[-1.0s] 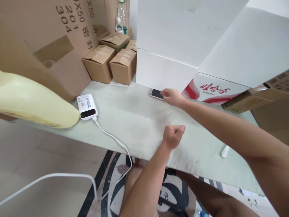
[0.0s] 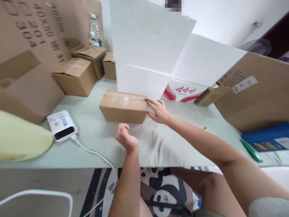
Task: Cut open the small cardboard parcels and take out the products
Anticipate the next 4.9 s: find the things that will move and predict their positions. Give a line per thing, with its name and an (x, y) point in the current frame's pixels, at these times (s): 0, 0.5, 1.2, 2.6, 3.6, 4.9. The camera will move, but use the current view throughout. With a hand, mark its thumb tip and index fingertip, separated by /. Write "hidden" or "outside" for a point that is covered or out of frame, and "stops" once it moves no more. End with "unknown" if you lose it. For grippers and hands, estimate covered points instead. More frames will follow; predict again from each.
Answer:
small taped cardboard parcel: (124, 107) (179, 120) (192, 127) (197, 129) (196, 133) (218, 138)
white utility knife: (203, 133) (203, 132) (224, 137) (228, 143) hidden (214, 135)
teal and white product box: hidden hidden hidden hidden (191, 130) (207, 142)
left hand: (123, 125)/(128, 130) (160, 119)/(155, 109) (170, 125)/(167, 113) (180, 127)/(174, 118) (180, 124)/(170, 121) (205, 136)/(196, 142)
right hand: (150, 112)/(144, 102) (203, 134)/(201, 131) (223, 135)/(223, 130) (217, 136)/(214, 135) (211, 132)/(207, 128) (234, 152)/(220, 148)

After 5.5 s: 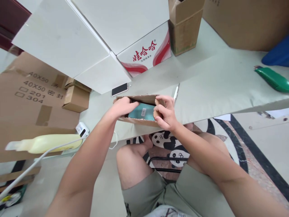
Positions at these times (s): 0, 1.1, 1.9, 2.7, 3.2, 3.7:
small taped cardboard parcel: (139, 110) (141, 107) (155, 77) stops
teal and white product box: (142, 112) (131, 95) (124, 127) (98, 94) (94, 78) (177, 78)
left hand: (139, 104)/(136, 108) (126, 96)/(116, 83) (101, 114)/(115, 105) (108, 105)/(97, 87) (97, 83)/(94, 73) (126, 110)/(133, 108)
right hand: (154, 116)/(154, 115) (145, 121)/(147, 106) (151, 110)/(149, 105) (113, 106)/(120, 82) (108, 80)/(114, 72) (186, 85)/(191, 79)

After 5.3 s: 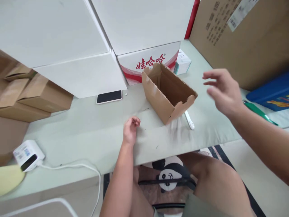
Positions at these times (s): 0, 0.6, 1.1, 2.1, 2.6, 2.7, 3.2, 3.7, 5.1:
small taped cardboard parcel: (168, 94) (168, 89) (199, 74) (185, 60) stops
long taped cardboard parcel: (47, 93) (47, 93) (47, 93) (47, 93) (47, 93) (47, 93) (49, 99) (49, 98) (150, 138)
white utility knife: (189, 120) (189, 120) (189, 120) (189, 120) hidden hidden hidden hidden (186, 114)
left hand: (131, 118)/(138, 123) (126, 123)/(134, 129) (120, 125)/(130, 128) (122, 120)/(132, 124) (73, 141)/(93, 140) (63, 144)/(87, 142) (56, 148)/(79, 146) (66, 144)/(84, 143) (123, 156)/(124, 123)

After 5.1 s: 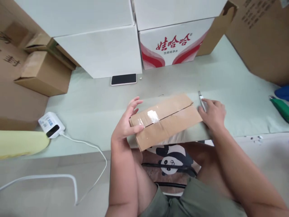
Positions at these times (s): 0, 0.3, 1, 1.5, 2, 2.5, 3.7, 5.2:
long taped cardboard parcel: (165, 121) (163, 118) (177, 119) (179, 119) (179, 118) (177, 118) (179, 119) (182, 128)
white utility knife: (202, 102) (214, 101) (217, 112) (223, 141) (228, 141) (232, 127) (276, 115) (215, 102)
yellow product box: hidden hidden hidden hidden hidden hidden (176, 112) (182, 128)
left hand: (143, 131)/(142, 102) (142, 125)/(134, 101) (157, 132)/(147, 108) (159, 127)/(151, 109) (161, 128)/(152, 111) (161, 128)/(151, 110) (157, 128)/(146, 107) (152, 124)/(146, 135)
right hand: (201, 106)/(202, 99) (210, 103)/(217, 94) unknown

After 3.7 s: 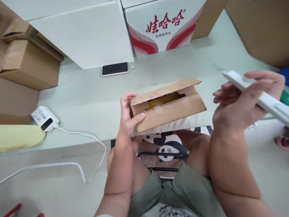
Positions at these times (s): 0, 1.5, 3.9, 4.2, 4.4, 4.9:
long taped cardboard parcel: (168, 107) (162, 114) (169, 104) (168, 93) (177, 78) (176, 72)
white utility knife: (255, 93) (201, 91) stops
yellow product box: (163, 99) (174, 116) (141, 91) (103, 61) (117, 65) (134, 96)
left hand: (144, 116)/(133, 96) (130, 110)/(127, 122) (123, 86)/(130, 81) (41, 65)/(57, 29) (85, 86)/(103, 73) (112, 107)/(126, 103)
right hand: (250, 78)/(231, 83) (206, 135)/(193, 116) (167, 125)/(198, 98) (170, 114)/(199, 89) (170, 99)/(200, 77) (168, 114)/(183, 95)

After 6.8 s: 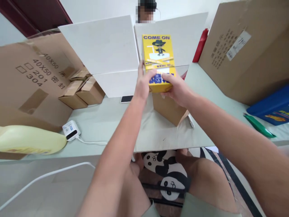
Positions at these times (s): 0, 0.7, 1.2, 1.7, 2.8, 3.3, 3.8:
long taped cardboard parcel: (172, 105) (172, 105) (172, 105) (174, 100) (198, 81) (193, 73) (177, 75)
yellow product box: (158, 62) (203, 86) (190, 77) (183, 77) (183, 77) hidden hidden
left hand: (155, 67)/(152, 58) (151, 111)/(153, 115) (154, 108)/(155, 116) (148, 110)/(150, 118) (144, 111)/(146, 118) (147, 109)/(149, 117) (133, 111)/(136, 121)
right hand: (159, 71)/(157, 71) (205, 87)/(206, 87) (193, 75)/(193, 76) (192, 98)/(193, 99) (216, 86)/(212, 84) (208, 67)/(201, 73) (159, 88)/(157, 89)

